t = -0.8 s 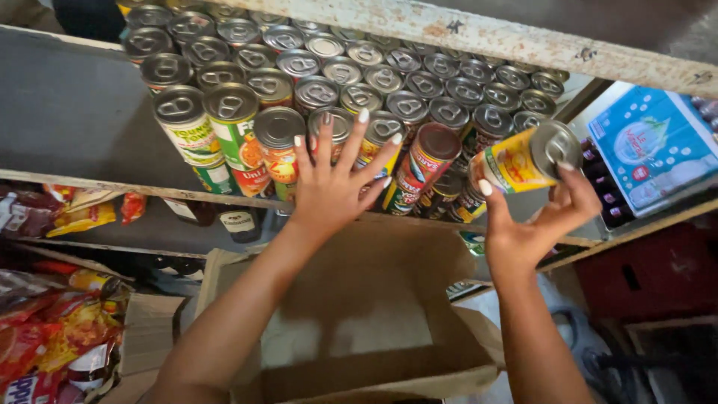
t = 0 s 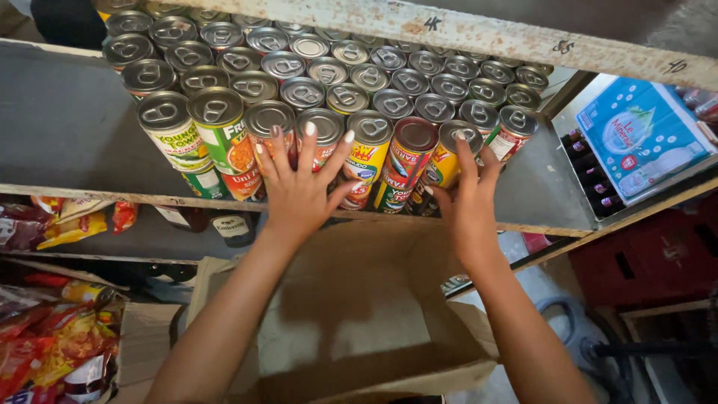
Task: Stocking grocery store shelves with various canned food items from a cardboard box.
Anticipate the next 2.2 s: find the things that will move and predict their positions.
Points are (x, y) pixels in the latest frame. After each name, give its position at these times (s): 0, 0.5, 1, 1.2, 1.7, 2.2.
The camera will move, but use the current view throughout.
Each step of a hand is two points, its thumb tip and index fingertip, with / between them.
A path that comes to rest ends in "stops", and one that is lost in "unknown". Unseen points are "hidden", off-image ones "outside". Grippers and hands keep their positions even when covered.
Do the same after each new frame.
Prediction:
left hand: (355, 184)/(347, 143) (341, 186)/(335, 149) (339, 180)/(332, 142) (366, 80)/outside unknown
right hand: (434, 191)/(461, 140) (440, 192)/(478, 136) (526, 149)/(598, 103) unknown

